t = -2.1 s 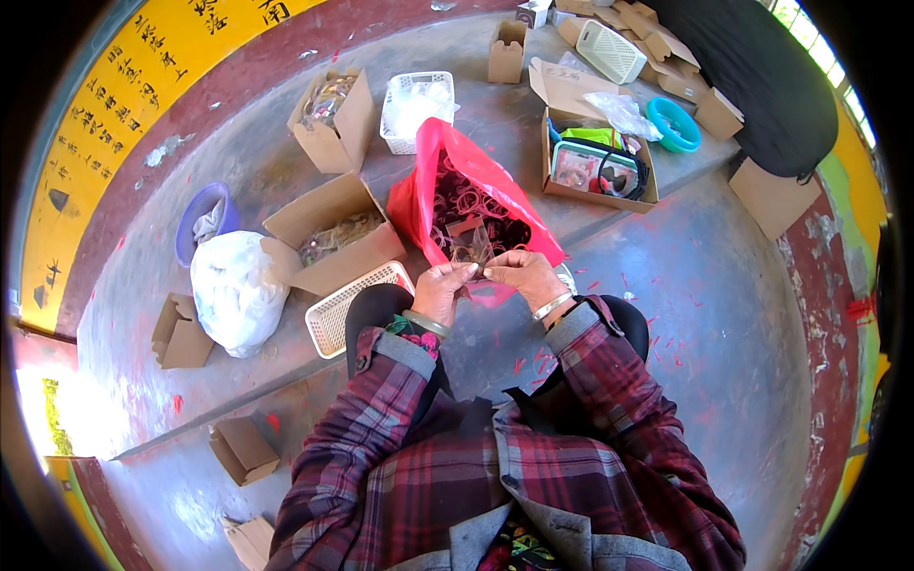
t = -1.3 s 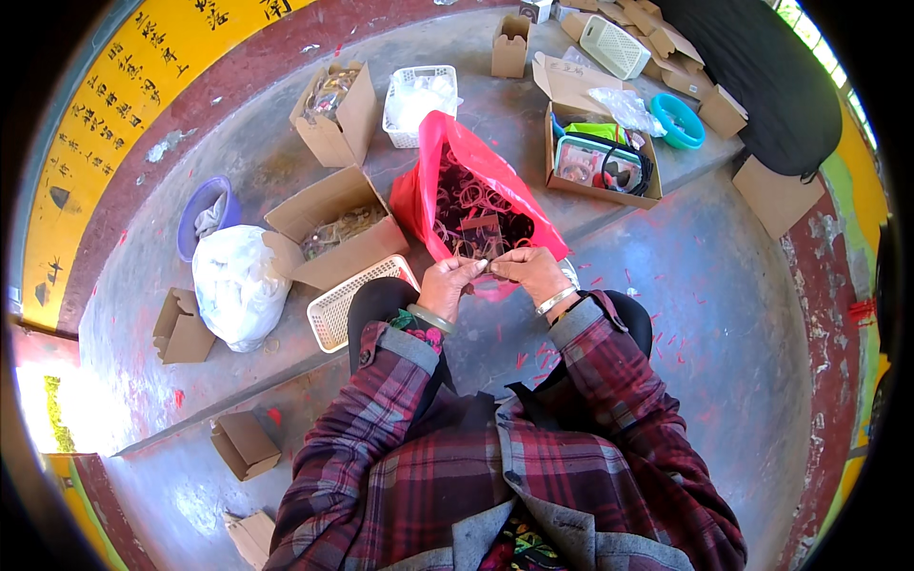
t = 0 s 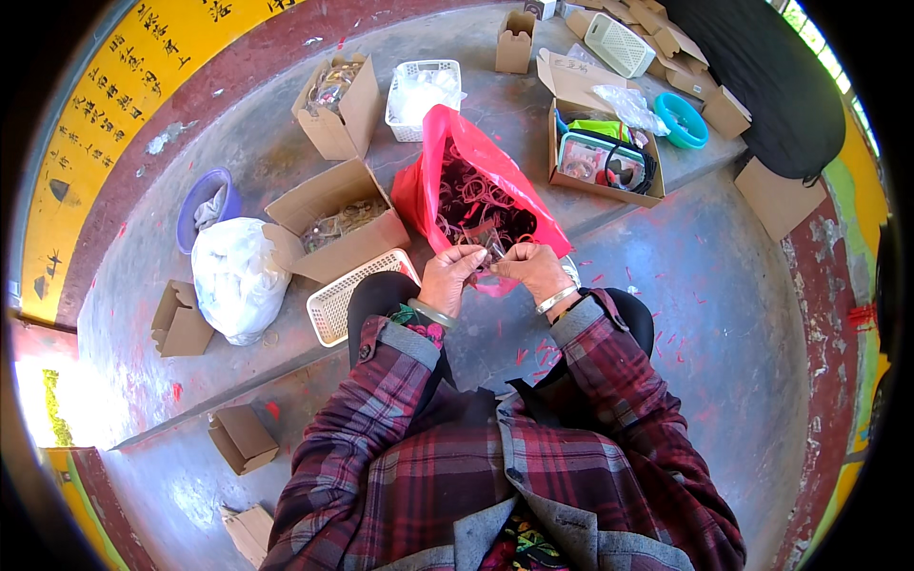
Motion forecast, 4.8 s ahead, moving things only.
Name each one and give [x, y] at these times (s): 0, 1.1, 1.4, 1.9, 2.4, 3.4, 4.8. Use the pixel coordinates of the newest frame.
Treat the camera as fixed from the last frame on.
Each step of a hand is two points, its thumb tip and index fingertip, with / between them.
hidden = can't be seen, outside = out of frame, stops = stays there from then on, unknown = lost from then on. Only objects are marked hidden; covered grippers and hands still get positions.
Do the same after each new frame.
small clear plastic pouch: [486, 243] [488, 240] [482, 244] [484, 251] [480, 254] [494, 271] hidden
left hand: [479, 253]/[483, 250] [483, 257]/[491, 264] [482, 256]/[488, 258] [492, 265]/[496, 258] [480, 261]/[482, 259] [496, 273]/[502, 267] [507, 303]/[513, 290]
right hand: [494, 266]/[502, 267] [506, 266]/[506, 267] [502, 270]/[504, 270] [495, 276]/[499, 278] [502, 268]/[501, 260] [503, 266]/[508, 265] [496, 290]/[506, 291]

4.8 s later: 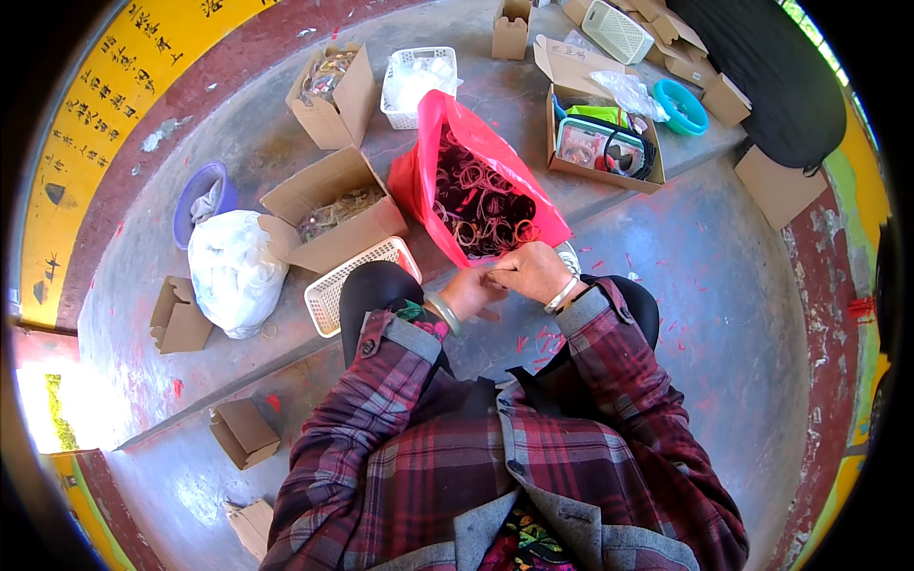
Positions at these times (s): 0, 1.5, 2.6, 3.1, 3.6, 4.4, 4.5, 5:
left hand: [508, 290]/[514, 276] [476, 278]/[483, 260] [403, 229]/[412, 219] [406, 232]/[413, 223] [400, 230]/[407, 221] [410, 229]/[418, 222] [410, 230]/[418, 223] [416, 235]/[426, 226]
right hand: [496, 276]/[506, 278] [487, 287]/[479, 260] [456, 234]/[450, 225] [451, 214]/[450, 202] [494, 171]/[490, 173] [486, 186]/[484, 188] [468, 208]/[467, 209] [447, 220]/[436, 208]

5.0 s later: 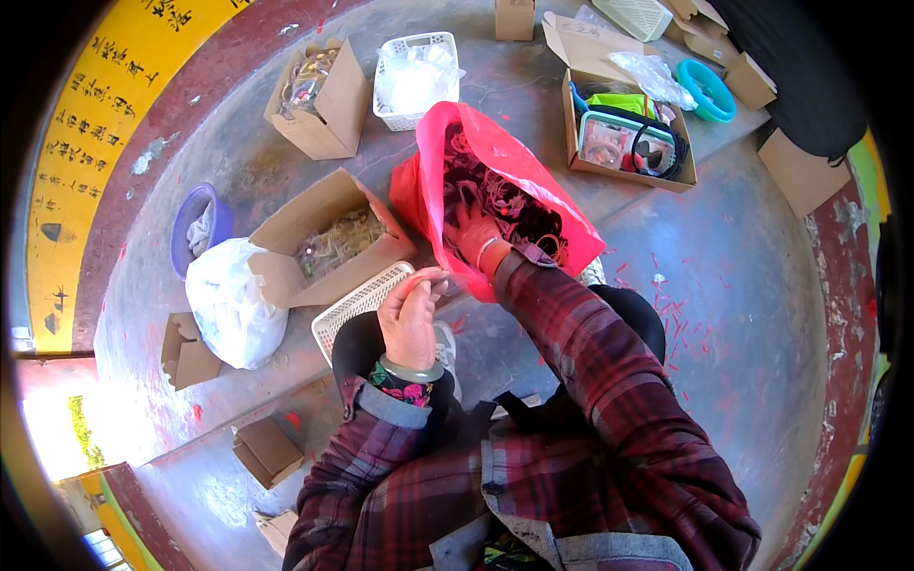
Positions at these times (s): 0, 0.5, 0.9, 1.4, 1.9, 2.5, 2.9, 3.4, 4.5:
small clear plastic pouch: [447, 284] [452, 283] [466, 291] [482, 300] [496, 307] hidden hidden hidden hidden
left hand: [422, 285]/[432, 273] [424, 289]/[436, 276] [461, 309]/[478, 300] [494, 318]/[493, 309] [485, 309]/[487, 300] [484, 311]/[487, 304] [483, 317]/[485, 311] [480, 315]/[483, 308] [478, 310]/[479, 304]
right hand: [457, 235]/[444, 222] [457, 233]/[448, 223] [463, 236]/[459, 228] [487, 205]/[482, 201] [542, 178]/[541, 165] [463, 259]/[441, 241] [456, 241]/[449, 223] [455, 239]/[451, 227] [479, 197]/[477, 181]

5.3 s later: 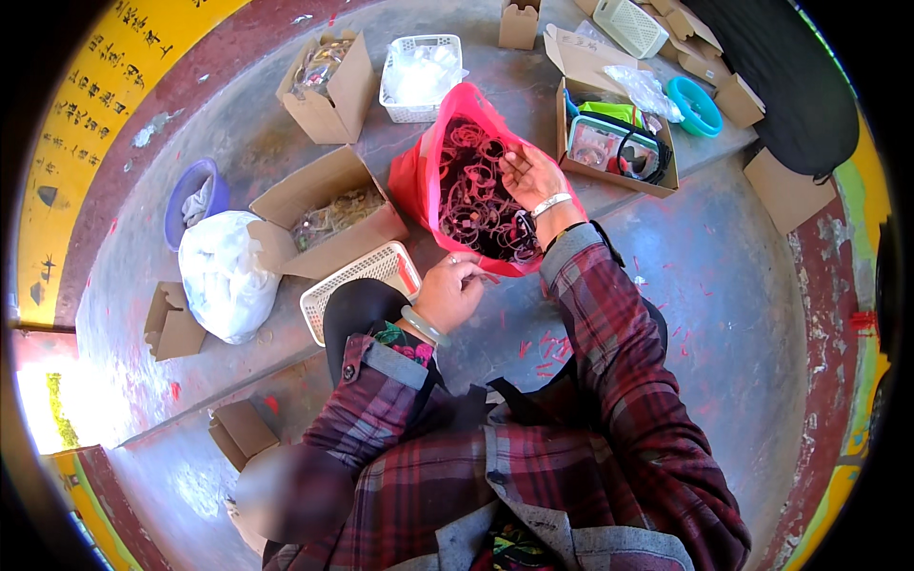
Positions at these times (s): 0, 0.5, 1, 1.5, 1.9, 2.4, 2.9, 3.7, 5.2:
small clear plastic pouch: [488, 277] [522, 242] [500, 231] [500, 235] [501, 232] [487, 239] [486, 222] [474, 297] [464, 310]
white cord bracelet with charm: hidden [525, 232] [494, 203] [520, 178] [545, 151] [493, 173] [491, 210] [474, 288] [471, 306]
left hand: [475, 281]/[480, 275] [506, 251]/[521, 249] [466, 218]/[481, 216] [458, 213]/[474, 212] [457, 214]/[474, 211] [439, 214]/[460, 213] [435, 228]/[454, 226] [430, 298]/[450, 296] [452, 311]/[465, 306]
right hand: [523, 144]/[511, 147] [523, 114]/[501, 114] [528, 145]/[514, 139] [541, 161]/[537, 167] [563, 142]/[559, 146] [511, 163]/[501, 164] [502, 200]/[495, 196] [481, 313]/[473, 284] [471, 309]/[472, 300]

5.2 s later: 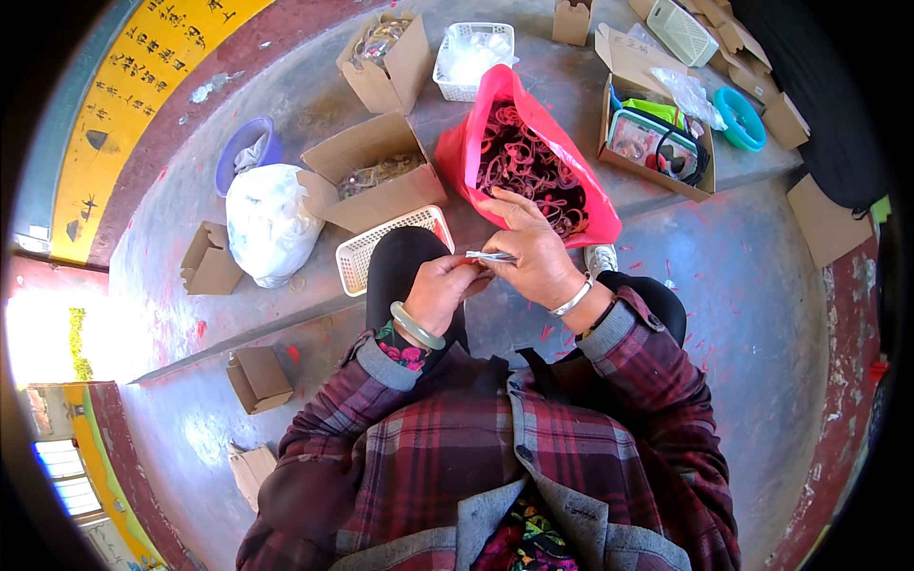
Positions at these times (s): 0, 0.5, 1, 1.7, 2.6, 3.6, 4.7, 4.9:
small clear plastic pouch: [486, 263] [487, 265] [488, 267] [499, 274] [494, 270] [491, 263] [498, 274] [497, 279]
left hand: [475, 264]/[488, 263] [485, 281]/[492, 274] [487, 273]/[494, 267] [496, 280]/[501, 275] [491, 286]/[497, 283] [492, 280]/[498, 269] [499, 272]/[514, 271] [489, 249]/[510, 253]
right hand: [491, 261]/[493, 251] [493, 268]/[502, 256] [500, 272]/[496, 261] [496, 299]/[490, 283] [502, 280]/[492, 262] [512, 247]/[505, 231] [505, 257]/[504, 254] [507, 244]/[505, 240]

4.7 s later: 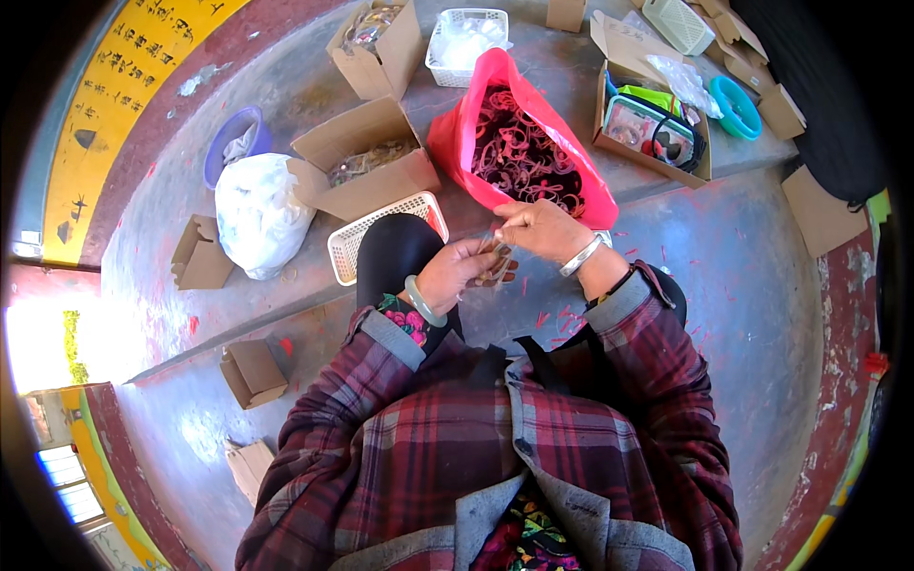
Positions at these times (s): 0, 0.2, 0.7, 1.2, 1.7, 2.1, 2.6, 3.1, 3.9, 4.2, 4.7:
small clear plastic pouch: [494, 260] [493, 266] [491, 253] [490, 258] [495, 255] [488, 244] [501, 243] [502, 264] [499, 245] stops
white cord bracelet with charm: [496, 248] [496, 253] [496, 238] [502, 240] [503, 238] [494, 226] [500, 230] [506, 247] stops
left hand: [496, 258]/[511, 256] [485, 234]/[506, 239] [485, 237]/[502, 241] [490, 244]/[509, 239] [491, 243]/[506, 229] [482, 239]/[496, 221] [488, 241]/[498, 222] [505, 253]/[513, 249] [491, 226]/[508, 231] stops
right hand: [502, 242]/[500, 240] [503, 229]/[501, 225] [508, 243]/[506, 239] [507, 255]/[511, 250] [512, 255]/[504, 239] [522, 207]/[518, 196] [513, 213]/[512, 214] [518, 236]/[517, 233] [509, 226]/[507, 219] [509, 231]/[504, 221] [508, 249]/[506, 238]

